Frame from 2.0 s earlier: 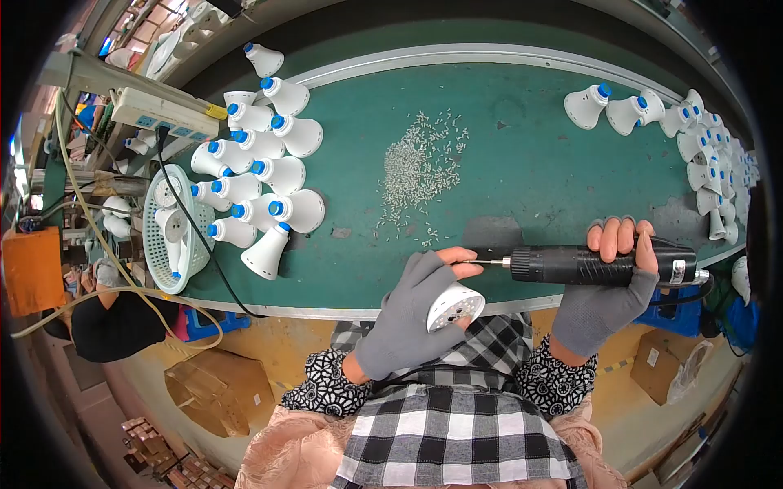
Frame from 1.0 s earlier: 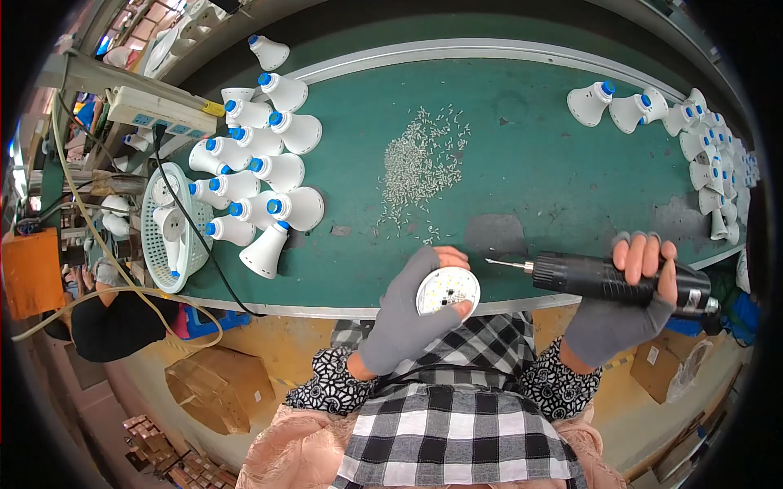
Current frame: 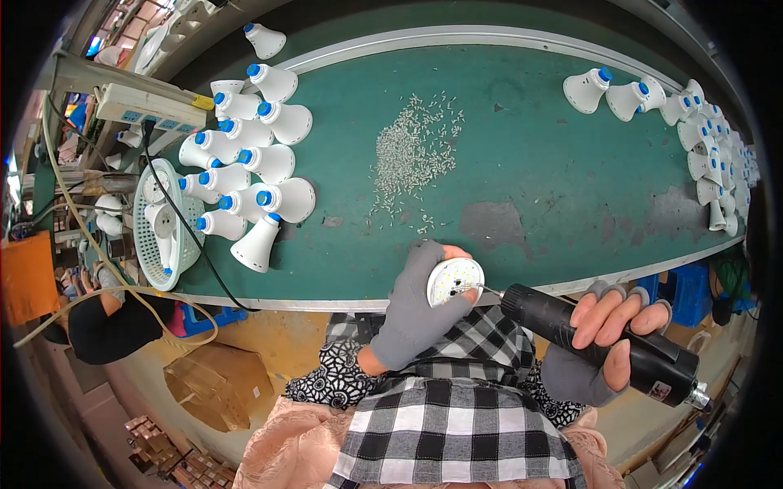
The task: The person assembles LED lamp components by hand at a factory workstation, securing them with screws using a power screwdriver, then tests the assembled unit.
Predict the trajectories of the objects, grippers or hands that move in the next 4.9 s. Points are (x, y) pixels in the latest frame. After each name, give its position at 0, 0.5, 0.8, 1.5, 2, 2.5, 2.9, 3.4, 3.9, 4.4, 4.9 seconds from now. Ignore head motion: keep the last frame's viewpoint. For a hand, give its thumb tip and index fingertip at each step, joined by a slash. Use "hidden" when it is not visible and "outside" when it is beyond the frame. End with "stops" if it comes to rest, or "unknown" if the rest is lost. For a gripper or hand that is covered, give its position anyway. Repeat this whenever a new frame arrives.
black electric screwdriver: (593, 339) (586, 355) (589, 355) (540, 262) (550, 266) (546, 266) (543, 263) (552, 263) (545, 259) stops
white LED lamp with blue cap: (454, 282) (453, 283) (453, 283) (480, 236) (492, 241) (490, 235) stops
left hand: (473, 294)/(463, 265) (473, 294)/(464, 264) (474, 295)/(464, 264) (477, 271)/(474, 219) (484, 273)/(478, 209) (480, 266)/(466, 201) (471, 249)/(478, 210) (487, 262)/(480, 211) (487, 260)/(482, 214) stops
right hand: (620, 351)/(643, 325) (584, 374)/(623, 343) (575, 376)/(621, 342) (517, 253)/(512, 221) (547, 244)/(523, 213) (541, 251)/(517, 216) (527, 250)/(518, 225) (539, 243)/(538, 229) stops

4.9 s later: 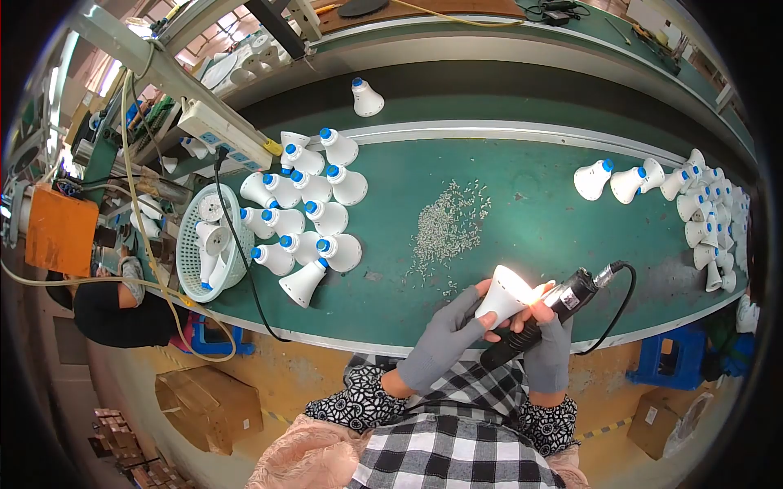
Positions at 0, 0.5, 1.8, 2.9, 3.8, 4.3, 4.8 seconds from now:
black electric screwdriver: (542, 317) (545, 315) (554, 315) (598, 305) (580, 312) (582, 319) (579, 323)
white LED lamp with blue cap: (505, 295) (512, 292) (525, 290) (549, 107) stops
white LED lamp with blue cap: (366, 98) (366, 98) (366, 98) (378, 108) (466, 338) (481, 349) (482, 354)
left hand: (494, 314)/(495, 284) (499, 312)/(504, 283) (512, 315)/(506, 281) (372, 116)/(369, 103) (459, 360)/(476, 317) (482, 385)/(495, 332) (491, 393)/(499, 336)
right hand: (538, 304)/(540, 291) (541, 301)/(543, 286) (548, 300)/(549, 291) (605, 293)/(599, 281) (616, 290)/(607, 291) (627, 293)/(616, 296) (626, 295)/(613, 296)

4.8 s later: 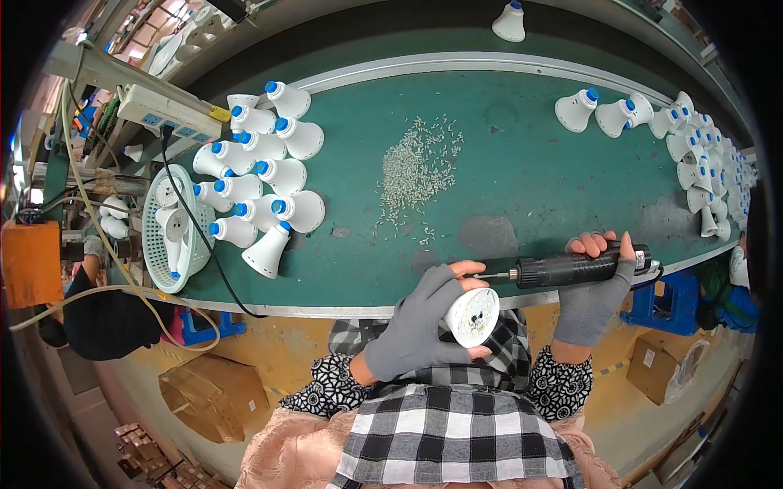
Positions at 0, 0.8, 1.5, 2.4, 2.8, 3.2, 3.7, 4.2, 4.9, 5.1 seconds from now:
black electric screwdriver: (577, 268) (591, 276) (607, 286) (609, 298) (602, 315) (592, 325) (590, 321) (589, 328) stops
white LED lamp with blue cap: (470, 315) (472, 319) (471, 330) (451, 288) (457, 300) stops
left hand: (485, 354)/(487, 289) (487, 358)/(488, 289) (478, 362)/(491, 302) (463, 313)/(465, 264) (474, 296)/(473, 278) stops
right hand: (628, 236)/(614, 238) (650, 252)/(637, 246) (667, 275)/(654, 254) (678, 288)/(666, 272) (671, 318)/(660, 295) (651, 342)/(647, 311) (645, 329)/(642, 300) (639, 342)/(638, 313) (615, 346)/(625, 305) (607, 350)/(620, 308)

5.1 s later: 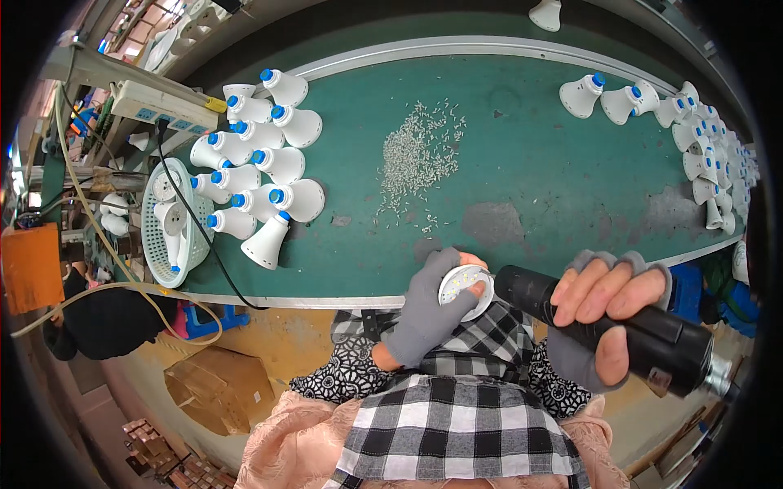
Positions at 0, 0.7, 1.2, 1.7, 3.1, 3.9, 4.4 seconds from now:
black electric screwdriver: (599, 326) (529, 247) (598, 283) (566, 224) (587, 239) (613, 287) (602, 338)
white LED lamp with blue cap: (465, 291) (470, 268) (451, 263) (465, 277) (456, 290) (455, 283) (459, 281)
left hand: (477, 287)/(478, 269) (484, 292)/(478, 243) (469, 264)/(459, 234) (475, 268)/(474, 252) (471, 292)/(479, 253) (464, 271)/(468, 260) (470, 267)/(471, 259)
right hand: (619, 347)/(633, 302) (496, 266)/(492, 225) (566, 260)/(596, 249) (590, 204)/(592, 191) (634, 211)/(626, 207) (668, 279)/(666, 259) (630, 354)/(647, 323)

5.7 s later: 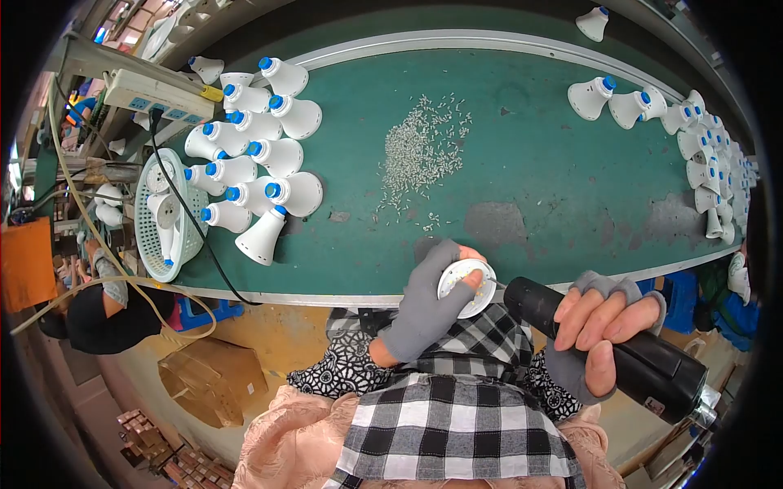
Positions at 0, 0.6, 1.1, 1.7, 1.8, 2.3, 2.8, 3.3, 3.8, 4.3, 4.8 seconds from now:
black electric screwdriver: (602, 346) (585, 229) (547, 209) (582, 233) (590, 241) (599, 255) (598, 258) (606, 263) (616, 311) (602, 325) (597, 327)
white LED lamp with blue cap: (466, 287) (442, 289) (438, 290) (436, 282) (445, 287) (450, 297) (453, 298) (452, 296) (461, 277) (468, 284) (469, 285)
left hand: (477, 274)/(478, 265) (462, 292)/(468, 272) (451, 289)/(456, 270) (449, 288)/(451, 254) (455, 295)/(463, 261) (462, 303)/(478, 270) (465, 305)/(480, 271) (466, 307)/(481, 273) (478, 282)/(481, 265) (473, 288)/(483, 265) (482, 288)/(483, 267)
right hand: (591, 358)/(621, 327) (613, 204)/(610, 189) (558, 177)/(560, 166) (630, 203)/(621, 203) (640, 214)/(631, 212) (648, 229)/(640, 221) (647, 231)/(640, 224) (652, 244)/(649, 224) (666, 306)/(671, 278) (630, 322)/(645, 294) (616, 326)/(645, 289)

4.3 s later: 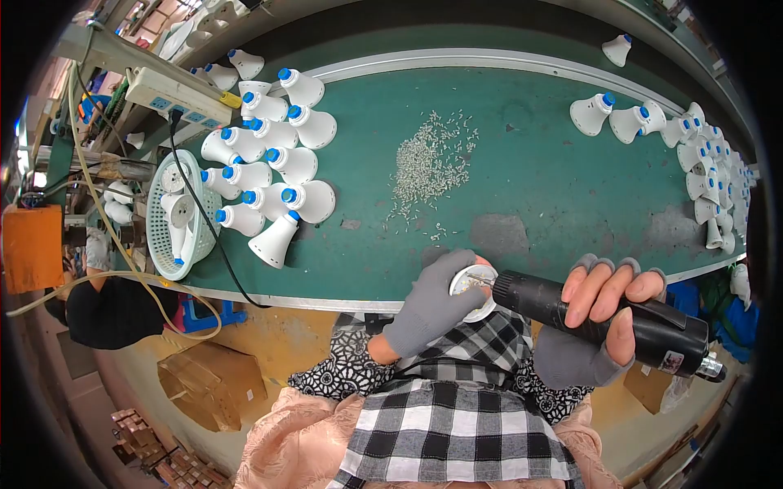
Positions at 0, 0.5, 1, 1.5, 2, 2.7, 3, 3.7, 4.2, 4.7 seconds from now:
black electric screwdriver: (597, 318) (593, 320) (596, 318) (596, 305) (619, 256) (585, 246) (590, 244) (642, 216) (642, 205) (642, 209)
white LED lamp with blue cap: (617, 50) (617, 50) (617, 50) (617, 50) (617, 50) (617, 50) (617, 50) (617, 50) (678, 20) (659, 47)
white LED lamp with blue cap: (472, 292) (473, 294) (475, 292) (474, 288) (461, 280) (521, 144) (543, 75) (638, 159) stops
left hand: (477, 293)/(486, 272) (485, 294)/(487, 274) (489, 295)/(488, 270) (484, 291)/(481, 258) (477, 283)/(479, 256) (547, 144)/(532, 119) (567, 106)/(578, 77) (643, 69)/(624, 37) (633, 34)/(635, 46) (616, 42)/(616, 60)
right hand: (623, 314)/(636, 289) (610, 318)/(637, 285) (570, 314)/(611, 280) (540, 291)/(580, 261) (669, 229)/(661, 217) (600, 227)/(595, 218) (598, 228)/(594, 220) (655, 204)/(650, 197) (648, 201)/(643, 196) (649, 200)/(643, 185)

